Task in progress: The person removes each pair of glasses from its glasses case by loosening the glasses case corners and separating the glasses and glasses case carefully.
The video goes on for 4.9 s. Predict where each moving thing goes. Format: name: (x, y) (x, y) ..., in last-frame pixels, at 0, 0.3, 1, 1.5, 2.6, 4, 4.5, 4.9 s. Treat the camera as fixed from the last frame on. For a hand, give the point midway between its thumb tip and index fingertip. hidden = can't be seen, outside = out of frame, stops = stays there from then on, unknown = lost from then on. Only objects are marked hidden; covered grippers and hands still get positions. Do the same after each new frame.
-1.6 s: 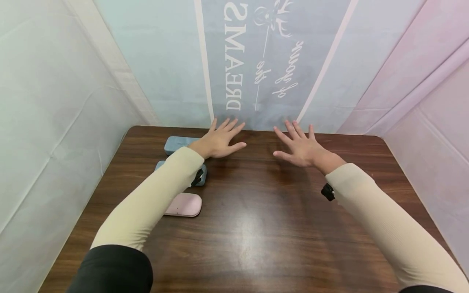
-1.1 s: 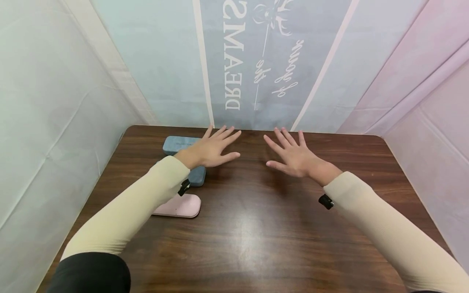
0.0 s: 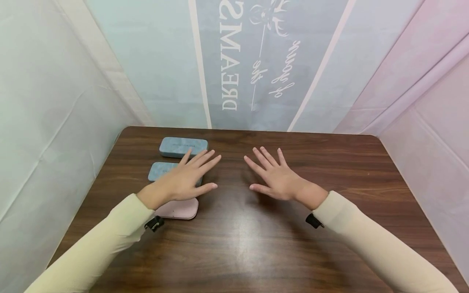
left hand: (221, 171) (210, 177) (189, 186) (176, 190) (164, 208) stops

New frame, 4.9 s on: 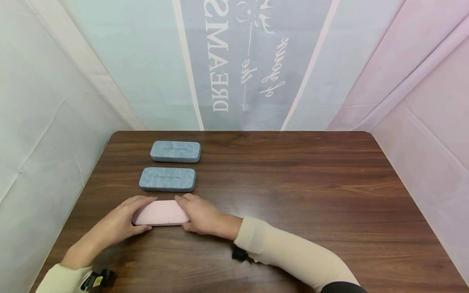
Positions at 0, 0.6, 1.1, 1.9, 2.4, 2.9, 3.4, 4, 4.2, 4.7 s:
pink glasses case: (162, 212) (172, 214) (181, 213) (201, 210) (215, 207) (228, 204) (239, 200) (247, 195) (249, 195) (251, 194)
left hand: (155, 215) (165, 216) (173, 215) (193, 212) (207, 209) (219, 207) (230, 202) (240, 197) (242, 196) (244, 195)
right hand: (180, 212) (191, 212) (199, 211) (219, 208) (231, 206) (244, 204) (254, 200) (263, 195) (265, 194) (267, 193)

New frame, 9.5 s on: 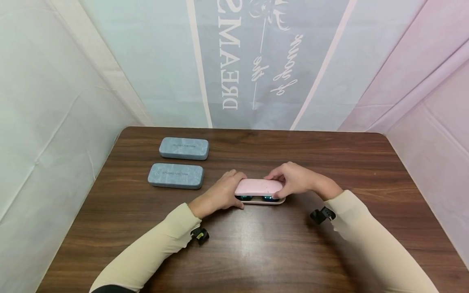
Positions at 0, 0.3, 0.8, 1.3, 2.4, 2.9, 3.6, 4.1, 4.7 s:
left hand: (249, 195) (249, 196) (249, 195) (249, 192) (248, 189) stops
right hand: (272, 190) (273, 189) (274, 187) (273, 185) (273, 178) (273, 177) (274, 175) (275, 174) (278, 173)

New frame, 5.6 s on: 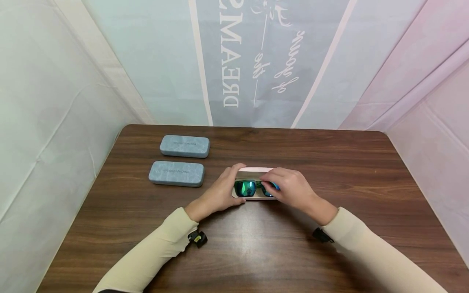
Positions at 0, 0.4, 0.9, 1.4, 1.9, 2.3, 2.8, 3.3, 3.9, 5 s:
sunglasses with blue-green mirrored lenses: (258, 188) (258, 188) (257, 187) (257, 188) (258, 187) (257, 187) (258, 187) (258, 187) (260, 186) (264, 199)
right hand: (267, 183) (263, 184) (262, 184) (263, 186) (263, 187) (263, 187) (264, 187) (264, 187) (266, 186) (272, 201)

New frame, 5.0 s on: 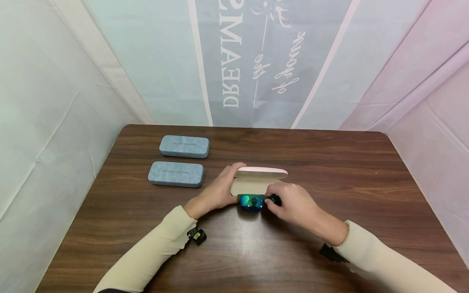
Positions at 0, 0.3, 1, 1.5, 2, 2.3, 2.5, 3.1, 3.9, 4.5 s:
sunglasses with blue-green mirrored lenses: (263, 201) (259, 213) (248, 229) (242, 235) (238, 236) stops
right hand: (271, 203) (267, 214) (255, 230) (249, 236) (246, 238) (244, 239) (243, 240) stops

